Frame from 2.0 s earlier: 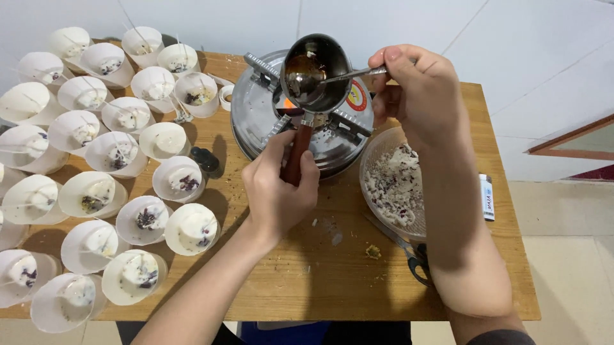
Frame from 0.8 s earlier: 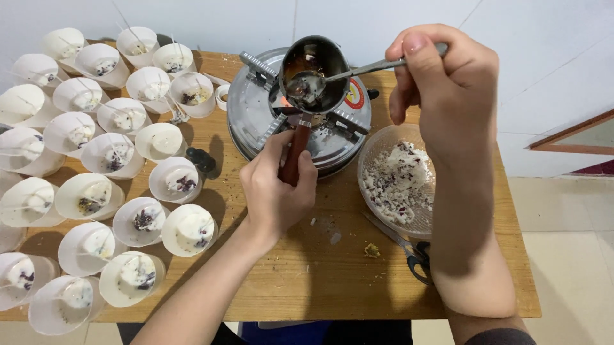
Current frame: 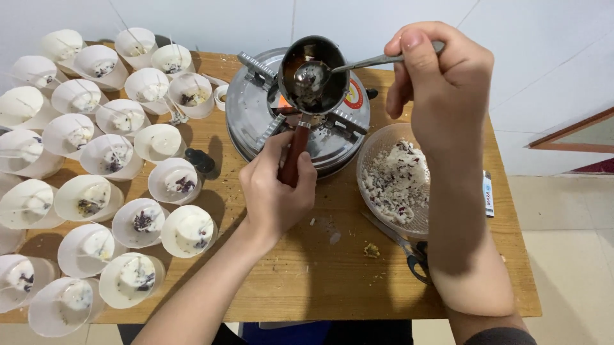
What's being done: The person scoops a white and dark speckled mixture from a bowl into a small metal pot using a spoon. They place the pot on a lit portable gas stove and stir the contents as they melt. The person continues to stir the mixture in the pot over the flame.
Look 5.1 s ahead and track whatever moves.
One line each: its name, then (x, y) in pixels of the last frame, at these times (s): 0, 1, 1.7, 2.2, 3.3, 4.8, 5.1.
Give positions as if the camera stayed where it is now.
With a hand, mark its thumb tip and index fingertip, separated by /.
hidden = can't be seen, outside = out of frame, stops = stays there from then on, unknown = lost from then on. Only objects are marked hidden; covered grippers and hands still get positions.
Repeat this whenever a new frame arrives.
small metal pot with wooden handle: (313, 85) (312, 85) (313, 85) (313, 85) (311, 84) (300, 78) (301, 78)
long metal spoon: (365, 63) (372, 64) (361, 75) (361, 69) (350, 77) (355, 59) (356, 56)
right hand: (410, 31)/(390, 57) (425, 29)/(403, 55) (395, 41)/(378, 67) (399, 37)/(379, 63) (366, 63)/(356, 83) (404, 34)/(383, 54) (403, 32)/(379, 55)

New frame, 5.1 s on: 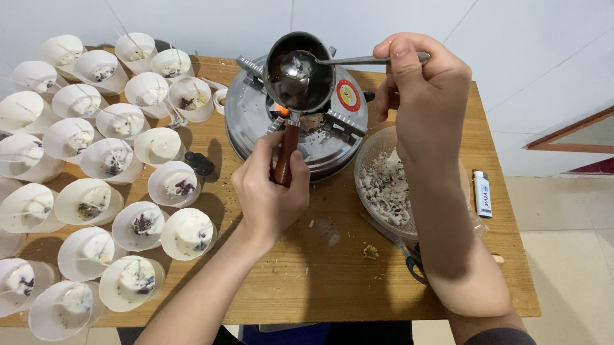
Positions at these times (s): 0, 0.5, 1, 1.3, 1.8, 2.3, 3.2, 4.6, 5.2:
long metal spoon: (353, 60) (334, 78) (334, 82) (335, 70) (351, 62) (357, 82) (355, 79) (349, 85) (337, 66)
right hand: (399, 37)/(375, 59) (355, 65)/(341, 80) (368, 62)/(353, 76) (382, 54)/(372, 63) (388, 44)/(368, 64) (395, 47)/(374, 79) (392, 44)/(375, 76) (375, 57)/(355, 83) (386, 45)/(363, 54)

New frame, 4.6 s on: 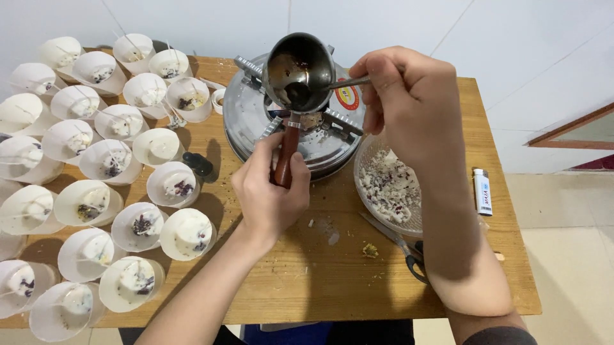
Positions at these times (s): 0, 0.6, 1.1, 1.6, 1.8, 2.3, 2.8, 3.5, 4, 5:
long metal spoon: (347, 83) (336, 64) (349, 53) (347, 71) (335, 87) (335, 88) (335, 88) (328, 77) (330, 72) (342, 85)
right hand: (373, 55)/(353, 81) (384, 43)/(361, 53) (396, 36)/(370, 46) (371, 50)/(359, 73) (351, 67)/(335, 82) (347, 68)/(336, 86) (346, 67)/(343, 89) (344, 70)/(331, 77) (349, 64)/(333, 69) (353, 60)/(343, 82)

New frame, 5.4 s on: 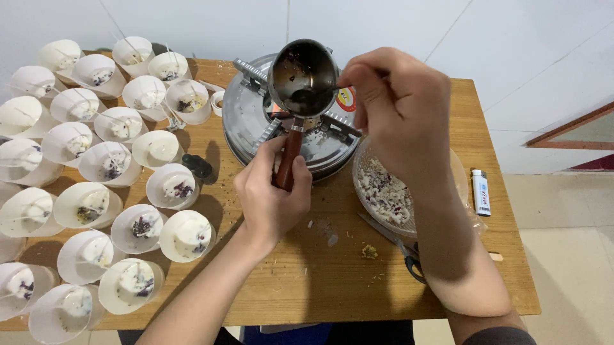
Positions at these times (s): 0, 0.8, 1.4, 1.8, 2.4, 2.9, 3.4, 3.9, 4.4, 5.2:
long metal spoon: (340, 87) (334, 85) (370, 87) (363, 86) (357, 80) (372, 86) (377, 81) (383, 79) (385, 78) (394, 70)
right hand: (350, 62)/(342, 85) (351, 66)/(337, 83) (419, 53)/(395, 83) (400, 51)/(374, 79) (394, 51)/(369, 74) (408, 43)/(386, 76) (420, 36)/(400, 69) (428, 38)/(405, 68) (427, 35)/(407, 66) (444, 25)/(421, 55)

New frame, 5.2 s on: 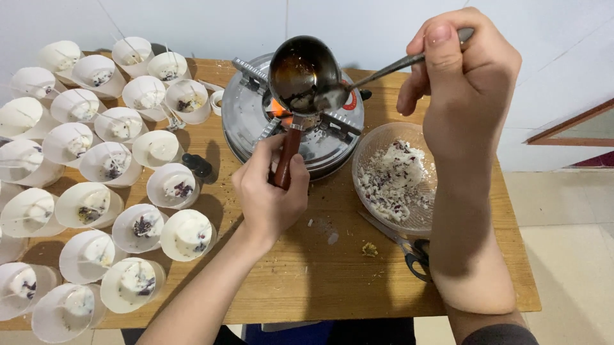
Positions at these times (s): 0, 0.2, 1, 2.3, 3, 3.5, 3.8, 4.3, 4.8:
long metal spoon: (391, 68) (389, 64) (384, 72) (361, 50) (345, 74) (337, 87) (338, 90) (354, 78) (344, 78)
right hand: (441, 22)/(419, 52) (434, 22)/(413, 51) (420, 29)/(405, 60) (411, 23)/(386, 41) (364, 59)/(345, 71) (356, 68)/(346, 86) (355, 68)/(346, 90) (381, 48)/(367, 78) (381, 45)/(367, 65)

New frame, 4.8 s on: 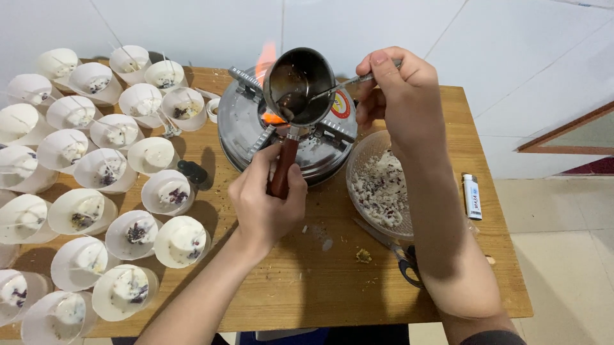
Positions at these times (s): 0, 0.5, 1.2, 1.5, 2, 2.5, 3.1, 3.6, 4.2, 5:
small metal pot with wooden handle: (298, 96) (300, 96) (300, 96) (301, 96) (292, 90) (297, 94) (299, 96) (295, 94) (297, 94) (306, 42)
long metal spoon: (340, 86) (355, 69) (339, 92) (344, 80) (332, 86) (348, 63) (345, 74) (339, 78) (343, 83) (384, 32)
left hand: (291, 166)/(282, 152) (293, 165)/(286, 151) (293, 163)/(286, 152) (293, 163)/(287, 152) (289, 160)/(282, 149) (286, 158)/(287, 151) (286, 159)/(289, 152) (284, 158)/(285, 151) (288, 157)/(287, 149) (259, 77)/(226, 103)
right hand: (375, 55)/(362, 74) (399, 41)/(380, 64) (359, 68)/(350, 90) (376, 60)/(358, 81) (368, 60)/(359, 76) (391, 41)/(369, 59) (374, 50)/(359, 73) (366, 62)/(351, 81) (361, 58)/(350, 80) (429, 23)/(406, 37)

